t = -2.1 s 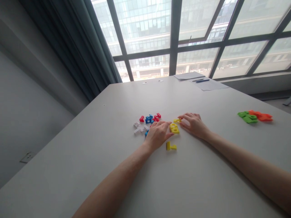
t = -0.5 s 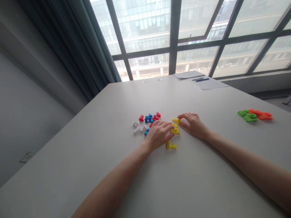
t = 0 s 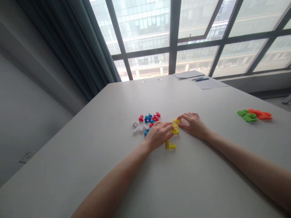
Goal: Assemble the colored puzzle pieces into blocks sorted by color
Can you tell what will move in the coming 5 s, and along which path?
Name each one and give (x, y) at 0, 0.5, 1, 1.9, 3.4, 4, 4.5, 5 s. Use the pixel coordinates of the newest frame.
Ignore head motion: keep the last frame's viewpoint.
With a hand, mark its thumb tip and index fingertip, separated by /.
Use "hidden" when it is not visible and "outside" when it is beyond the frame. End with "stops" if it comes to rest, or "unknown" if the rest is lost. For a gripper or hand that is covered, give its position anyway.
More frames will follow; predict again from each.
yellow puzzle piece: (177, 122) (179, 119) (178, 119) (172, 124) (170, 128) (171, 129) stops
left hand: (174, 134)/(173, 131) (172, 134)/(174, 127) (172, 132)/(173, 125) (174, 131)/(170, 128) (165, 129)/(165, 129) (171, 134)/(169, 129) (172, 135)/(169, 129) (174, 135)/(170, 122)
right hand: (179, 123)/(178, 121) (182, 118)/(180, 120) (181, 120)/(179, 118) (178, 125)/(175, 123) (176, 127)/(173, 120) stops

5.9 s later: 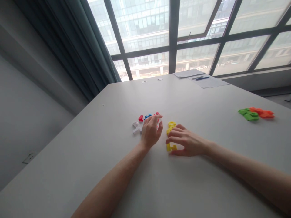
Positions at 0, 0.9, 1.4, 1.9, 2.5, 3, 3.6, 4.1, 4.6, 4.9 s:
yellow puzzle piece: (169, 131) (169, 131) (169, 131) (169, 131) (173, 130) (173, 131) (173, 132) (172, 135) (168, 125) (168, 125)
yellow puzzle piece: (171, 147) (173, 127) (169, 122) (171, 125) (175, 120) (174, 122) stops
left hand: (161, 122)/(163, 118) (178, 133)/(172, 127) (167, 122)/(166, 123) (168, 123)/(168, 124) (173, 135)/(171, 120) (173, 134)/(171, 121) (172, 136)/(169, 127) (172, 138)/(168, 133) (169, 127)/(165, 125) (169, 128)/(167, 122)
right hand: (171, 151)/(168, 147) (175, 125)/(177, 128) (174, 127)/(175, 122) (173, 128)/(173, 123) (179, 122)/(178, 119) (177, 123)/(176, 121) (178, 123)/(176, 120) (178, 124)/(175, 121) stops

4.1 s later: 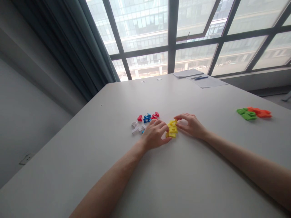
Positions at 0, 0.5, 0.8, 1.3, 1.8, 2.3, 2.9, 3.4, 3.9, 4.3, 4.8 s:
yellow puzzle piece: (171, 134) (167, 124) stops
left hand: (171, 137)/(167, 133) (168, 127)/(164, 125) (168, 127)/(166, 122) (169, 128)/(167, 121) (170, 128)/(168, 121) (170, 128)/(168, 122) (170, 128)/(169, 122) (169, 127)/(169, 121) (169, 127)/(169, 121) (170, 128)/(169, 122) (171, 129)/(169, 123)

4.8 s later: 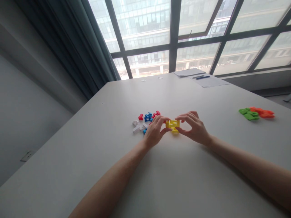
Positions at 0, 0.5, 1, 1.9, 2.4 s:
yellow puzzle piece: (169, 124) (169, 124) (172, 132) stops
yellow puzzle piece: (176, 123) (178, 115) (176, 119) (177, 123) (176, 120)
left hand: (172, 129)/(170, 122) (172, 128)/(169, 122) (177, 138)/(171, 132) (171, 136)/(169, 131) (174, 137)/(170, 126)
right hand: (177, 126)/(176, 122) (178, 119)/(179, 114) (178, 120)/(177, 117) (177, 128)/(171, 123) (180, 120)/(176, 117)

